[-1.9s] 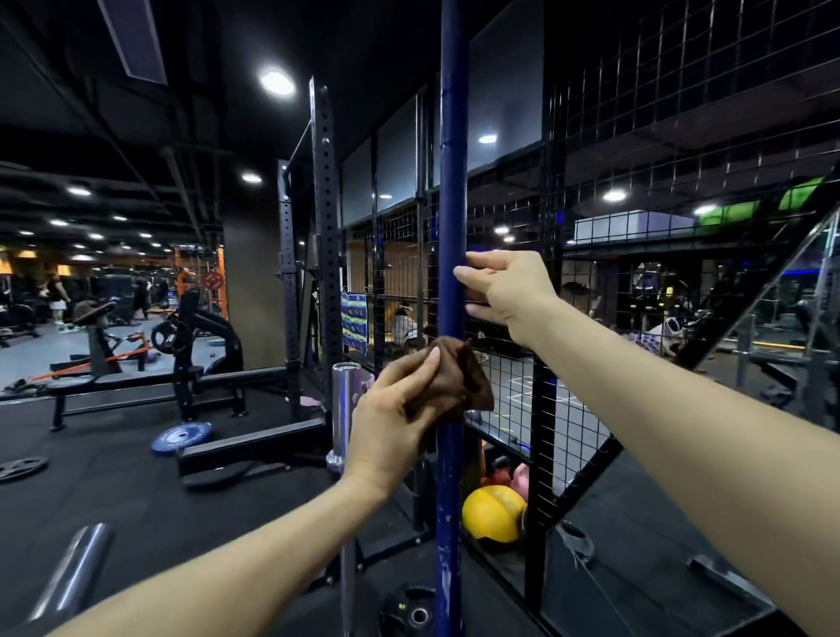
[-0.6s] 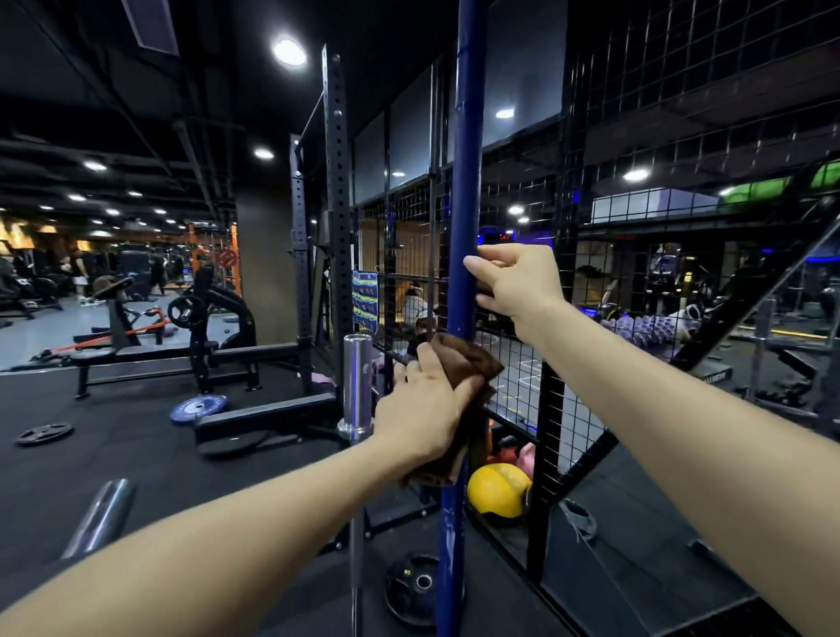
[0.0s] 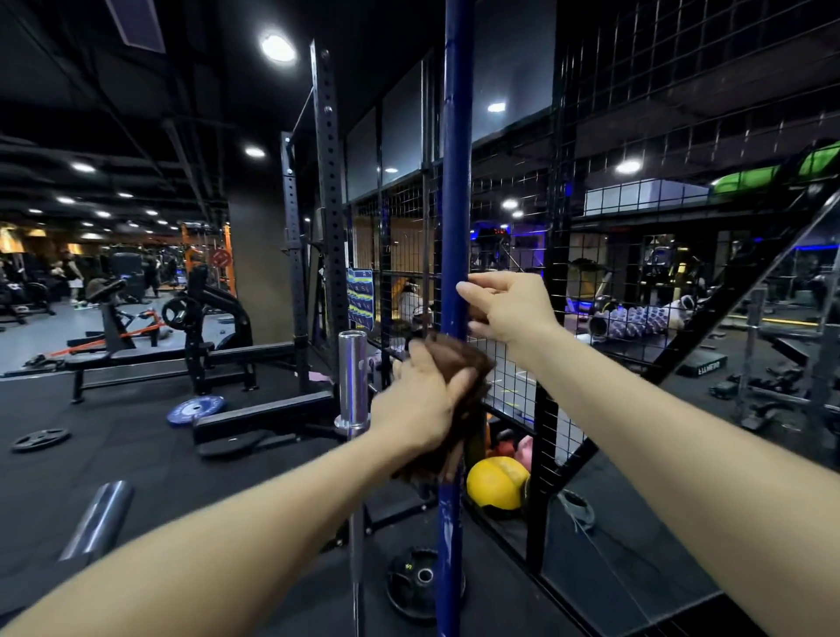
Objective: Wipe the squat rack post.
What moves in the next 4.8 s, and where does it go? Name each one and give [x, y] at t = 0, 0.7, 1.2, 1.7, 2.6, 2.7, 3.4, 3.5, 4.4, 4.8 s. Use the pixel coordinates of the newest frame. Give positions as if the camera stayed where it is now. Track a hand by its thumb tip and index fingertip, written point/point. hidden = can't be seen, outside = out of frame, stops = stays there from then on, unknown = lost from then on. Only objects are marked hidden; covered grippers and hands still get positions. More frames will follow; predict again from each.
brown cleaning cloth: [457, 394] [451, 358] [455, 389] [454, 461] [447, 564] [448, 571] [452, 531] [449, 526] [432, 607] [449, 587]
left hand: [470, 359]/[419, 340] [471, 325]/[417, 305] [470, 361]/[422, 344] [471, 430]/[432, 414] [471, 530]/[430, 505] [470, 539]/[431, 520] [471, 507]/[430, 483] [472, 500]/[431, 473] [460, 583]/[425, 553] [456, 546]/[443, 523]
right hand: [457, 285]/[457, 279] [471, 290]/[464, 308] [467, 322]/[459, 342] [467, 380]/[454, 401] [461, 418]/[457, 423] [461, 424]/[460, 425] [455, 451]/[460, 452] [451, 453]/[454, 453] [450, 472]/[451, 477] [464, 489]/[458, 465]

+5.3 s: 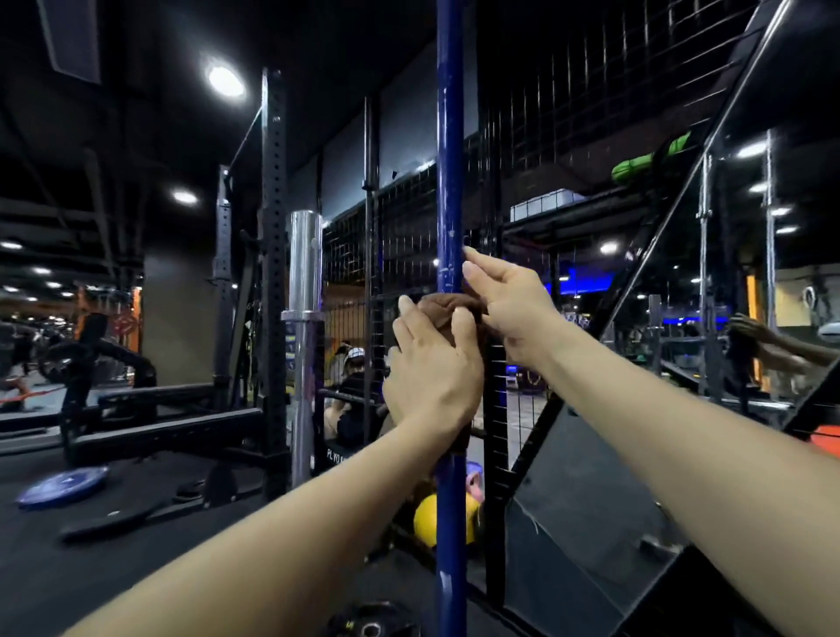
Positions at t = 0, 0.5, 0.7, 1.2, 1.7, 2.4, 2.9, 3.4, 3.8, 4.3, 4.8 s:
brown cleaning cloth: [449, 348] [446, 319] [446, 314] [445, 304] [445, 353] [435, 517] [434, 522] [439, 534] [437, 476] [435, 509] [431, 542]
left hand: [459, 306]/[402, 289] [461, 286]/[426, 288] [460, 279]/[428, 281] [455, 271]/[426, 266] [456, 325]/[422, 313] [461, 484]/[419, 451] [459, 486]/[419, 456] [460, 498]/[414, 465] [456, 445]/[414, 416] [454, 474]/[410, 444] [453, 502]/[417, 477]
right hand: [462, 265]/[457, 249] [470, 260]/[449, 285] [473, 287]/[451, 309] [478, 327]/[456, 344] [482, 356]/[454, 364] [467, 411]/[447, 372] [448, 394]/[452, 397] [449, 413]/[449, 404] [455, 417]/[452, 400] [452, 449]/[451, 431] [449, 480]/[450, 466]

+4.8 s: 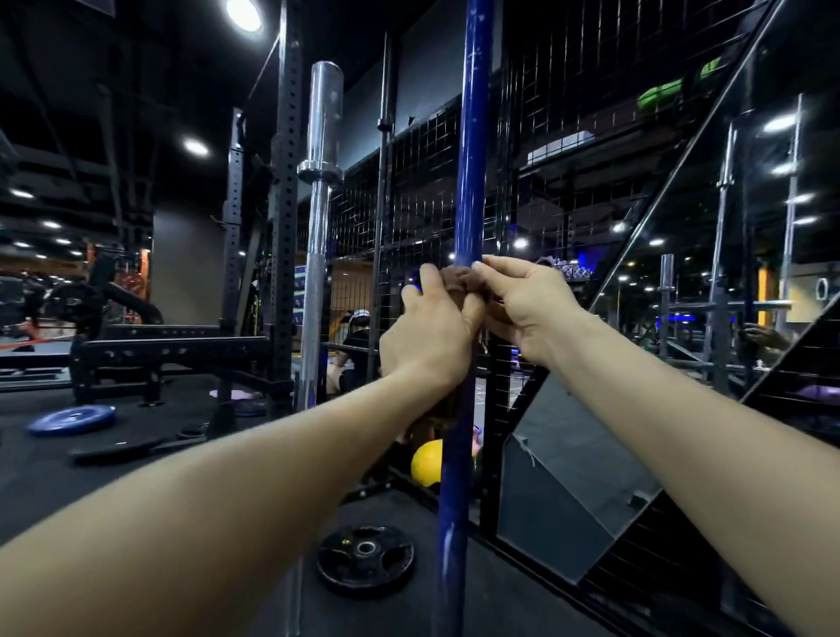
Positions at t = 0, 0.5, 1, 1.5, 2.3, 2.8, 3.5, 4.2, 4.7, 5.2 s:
brown cleaning cloth: [446, 335] [454, 290] [448, 382] [484, 305] [464, 262] [468, 261] [468, 347] [470, 276] [510, 345] [518, 310]
left hand: [472, 288]/[435, 278] [472, 248]/[432, 242] [469, 317]/[426, 308] [461, 208]/[512, 247] [446, 340]/[470, 339] [441, 359]/[463, 340] [423, 402]/[460, 369] [430, 396]/[462, 382] [461, 400]/[473, 386] [480, 391]/[449, 381]
right hand: [469, 265]/[471, 253] [479, 266]/[472, 270] [485, 316]/[476, 312] [451, 296]/[457, 218] [446, 274]/[444, 231] [421, 278]/[437, 221] [439, 364]/[436, 316] [440, 264]/[438, 210] [479, 321]/[478, 259] [488, 279]/[499, 211]

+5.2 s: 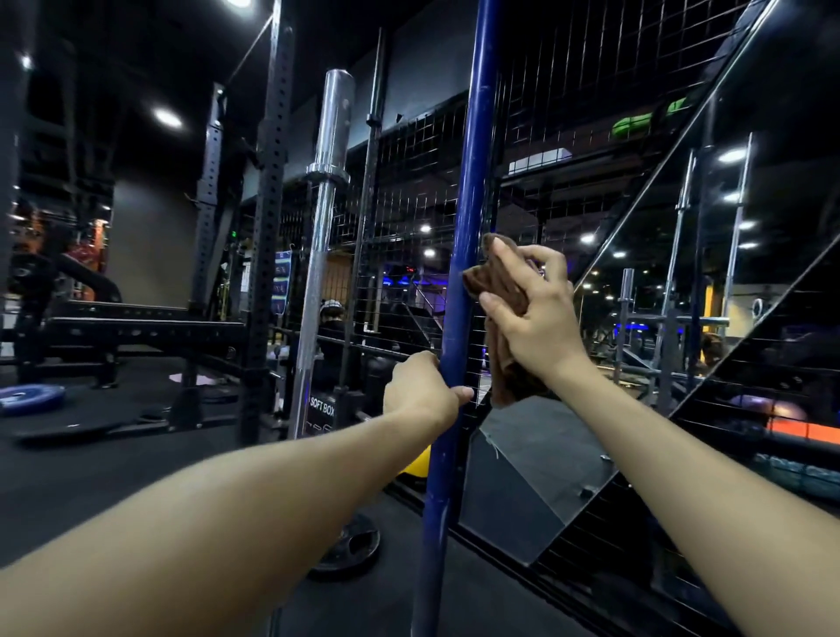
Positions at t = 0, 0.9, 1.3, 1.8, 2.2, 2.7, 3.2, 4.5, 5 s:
brown cleaning cloth: [507, 319] [457, 304] [462, 301] [457, 347] [453, 388] [453, 402] [446, 448] [445, 445] [446, 439]
left hand: [469, 385]/[442, 376] [422, 348]/[447, 360] [417, 349]/[450, 359] [402, 373]/[442, 379] [395, 373]/[441, 383] [397, 373]/[442, 381] [391, 392]/[442, 399] [395, 458]/[436, 442] [388, 485]/[433, 471]
right hand: [483, 291]/[496, 235] [437, 291]/[442, 246] [440, 279]/[449, 233] [432, 317]/[472, 259] [437, 344]/[488, 300] [435, 354]/[483, 302] [426, 393]/[478, 345] [434, 407]/[476, 356] [435, 406]/[477, 355]

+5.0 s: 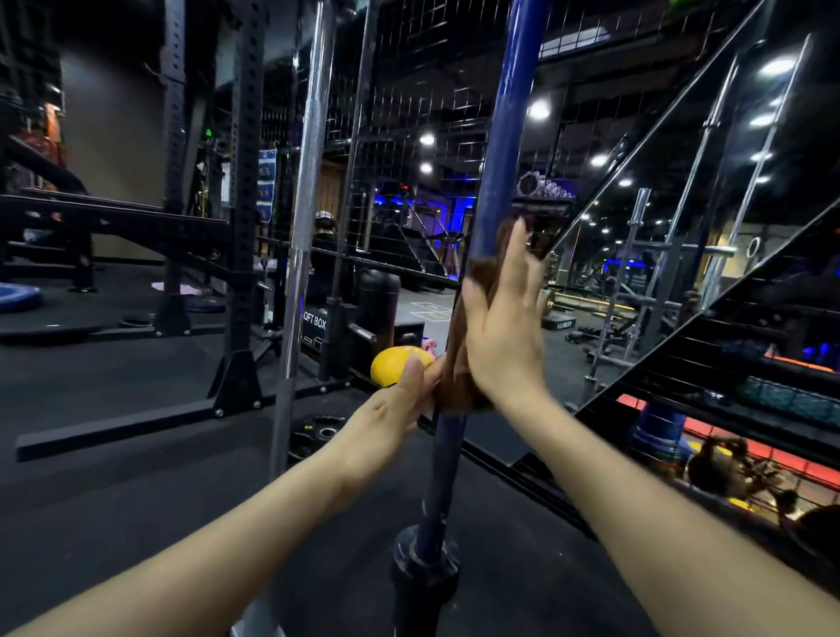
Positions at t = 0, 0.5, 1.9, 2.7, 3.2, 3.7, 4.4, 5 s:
brown cleaning cloth: [478, 318] [475, 346] [482, 530] [576, 525] [592, 512] [575, 407] [486, 279] [464, 391]
left hand: [417, 356]/[467, 346] [430, 445]/[446, 392] [437, 435]/[458, 411] [517, 457]/[529, 471] [559, 450]/[565, 491] [556, 357]/[597, 383] [439, 324]/[466, 335] [421, 382]/[452, 405]
right hand: [468, 279]/[524, 219] [461, 307]/[519, 250] [458, 459]/[480, 401] [605, 467]/[578, 462] [602, 441]/[584, 445] [563, 383]/[585, 315] [458, 260]/[517, 191] [443, 366]/[500, 312]

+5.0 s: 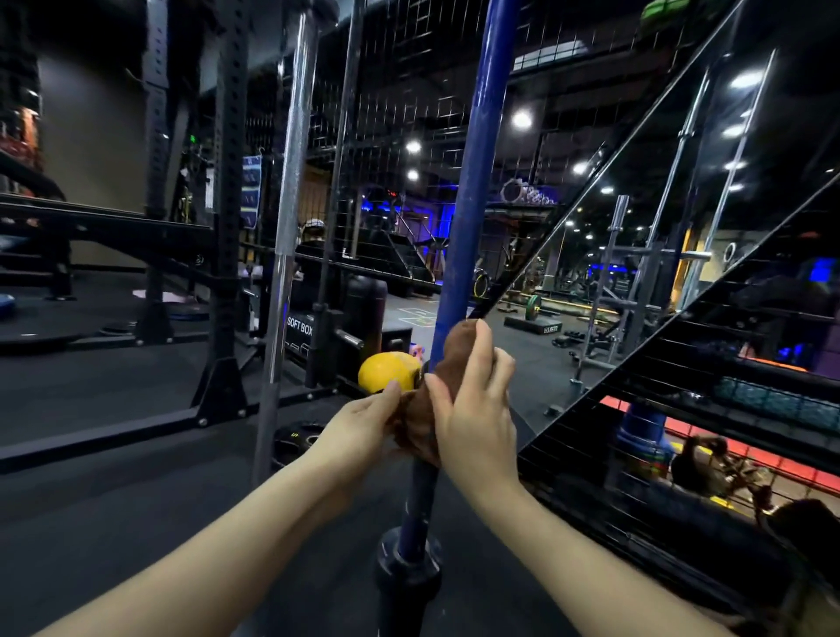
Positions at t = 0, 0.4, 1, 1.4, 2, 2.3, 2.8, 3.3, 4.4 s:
brown cleaning cloth: [444, 391] [438, 386] [426, 472] [433, 454] [424, 555] [436, 491] [432, 541] [433, 567] [450, 622]
left hand: [401, 383]/[433, 405] [391, 402]/[430, 437] [379, 451]/[414, 475] [386, 468]/[418, 489] [390, 487]/[414, 479] [403, 478]/[422, 487] [392, 487]/[417, 478] [393, 488]/[421, 482] [404, 563]/[388, 525]
right hand: [423, 367]/[479, 313] [424, 362]/[481, 315] [415, 437]/[467, 390] [424, 419]/[477, 372] [416, 510]/[442, 461] [427, 452]/[449, 408] [417, 495]/[434, 449] [413, 518]/[435, 499] [432, 580]/[418, 547]

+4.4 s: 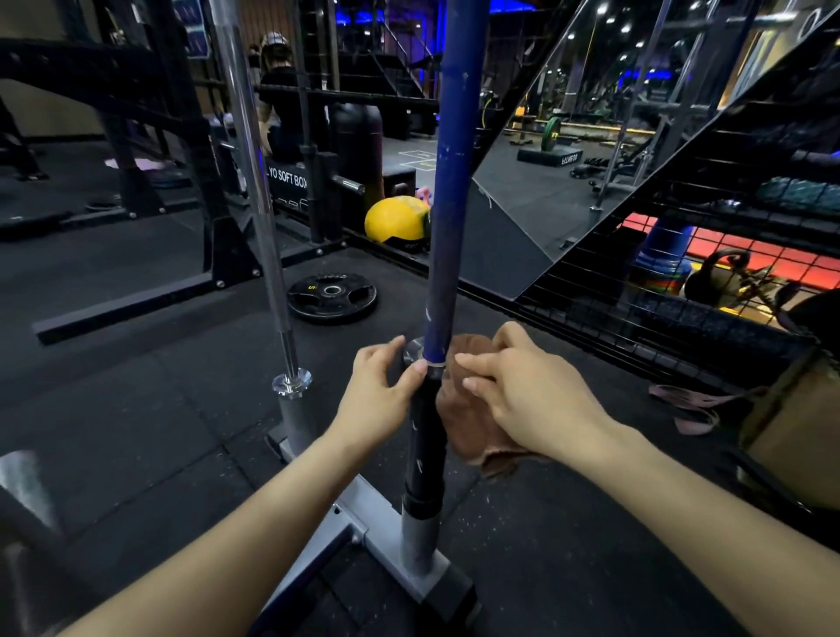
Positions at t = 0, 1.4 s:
right hand: [460, 372]/[444, 349] [457, 376]/[422, 351]

